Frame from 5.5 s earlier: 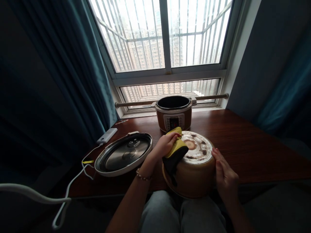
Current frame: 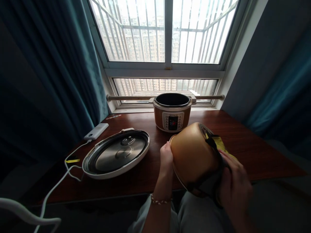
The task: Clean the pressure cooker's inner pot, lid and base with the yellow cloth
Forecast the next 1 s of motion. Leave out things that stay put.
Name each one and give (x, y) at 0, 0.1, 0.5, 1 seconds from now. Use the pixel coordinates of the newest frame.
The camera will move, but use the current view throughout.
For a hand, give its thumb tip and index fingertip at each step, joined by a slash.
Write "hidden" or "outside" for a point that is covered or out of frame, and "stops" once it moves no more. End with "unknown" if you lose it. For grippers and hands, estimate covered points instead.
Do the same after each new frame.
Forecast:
golden inner pot with dark interior: (194, 159) (193, 157) (207, 152) (220, 155)
yellow and black cloth: (218, 159) (211, 152) (203, 145) (222, 138)
right hand: (226, 169)/(221, 154) (211, 162)/(209, 147) (188, 152)/(181, 143) (213, 144)/(209, 132)

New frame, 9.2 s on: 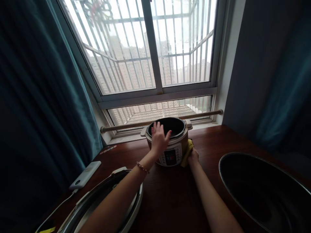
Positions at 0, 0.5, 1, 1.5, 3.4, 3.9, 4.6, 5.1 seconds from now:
yellow and black cloth: (188, 152) (189, 141) (194, 149) (192, 143) (201, 140) (205, 146) (222, 165) (226, 209)
pressure cooker base: (168, 142) (166, 141) (170, 145) (169, 148) (176, 150) (176, 158) (184, 188) (181, 200)
left hand: (171, 131)/(165, 124) (188, 137)/(185, 138) (167, 150)/(168, 148) (159, 153)/(160, 150) (146, 136)/(149, 140) (145, 140)/(146, 141) (138, 172)/(140, 177) outside/(165, 228)
right hand: (193, 143)/(190, 142) (191, 141)/(190, 139) (195, 145)/(194, 142) (193, 135)/(191, 133) (199, 123)/(196, 126) (197, 131)/(198, 133) (216, 146)/(213, 147) (173, 226)/(172, 205)

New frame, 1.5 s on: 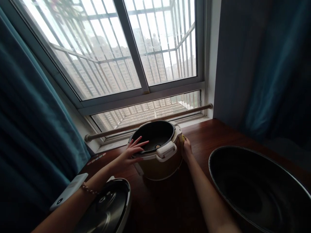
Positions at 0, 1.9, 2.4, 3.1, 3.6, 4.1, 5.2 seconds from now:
yellow and black cloth: (182, 142) (189, 139) (194, 144) (209, 164) (207, 222) (199, 188) (197, 141)
pressure cooker base: (158, 150) (165, 152) (166, 160) (172, 195) (163, 213) stops
left hand: (144, 158)/(146, 155) (130, 142)/(135, 145) (130, 146)/(132, 146) (116, 187)/(120, 190) outside outside/(162, 228) outside
right hand: (182, 134)/(181, 132) (186, 121)/(184, 124) (184, 130)/(185, 132) (201, 144)/(199, 146) outside/(150, 223) (182, 179)/(189, 181) (185, 153)/(182, 151)

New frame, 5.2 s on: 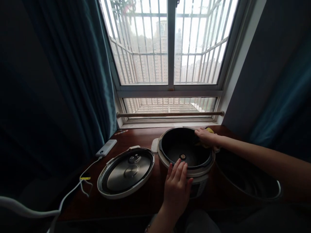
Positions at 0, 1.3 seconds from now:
yellow and black cloth: (209, 133) (184, 160)
left hand: (189, 178)/(188, 165) (147, 174)/(143, 161)
right hand: (199, 139)/(196, 137) (183, 153)/(178, 151)

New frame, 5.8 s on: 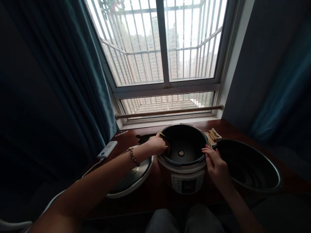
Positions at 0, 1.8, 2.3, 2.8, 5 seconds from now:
yellow and black cloth: hidden (195, 139) (193, 149) (191, 160) hidden
right hand: (207, 156)/(202, 153) (188, 135)/(189, 138) unknown

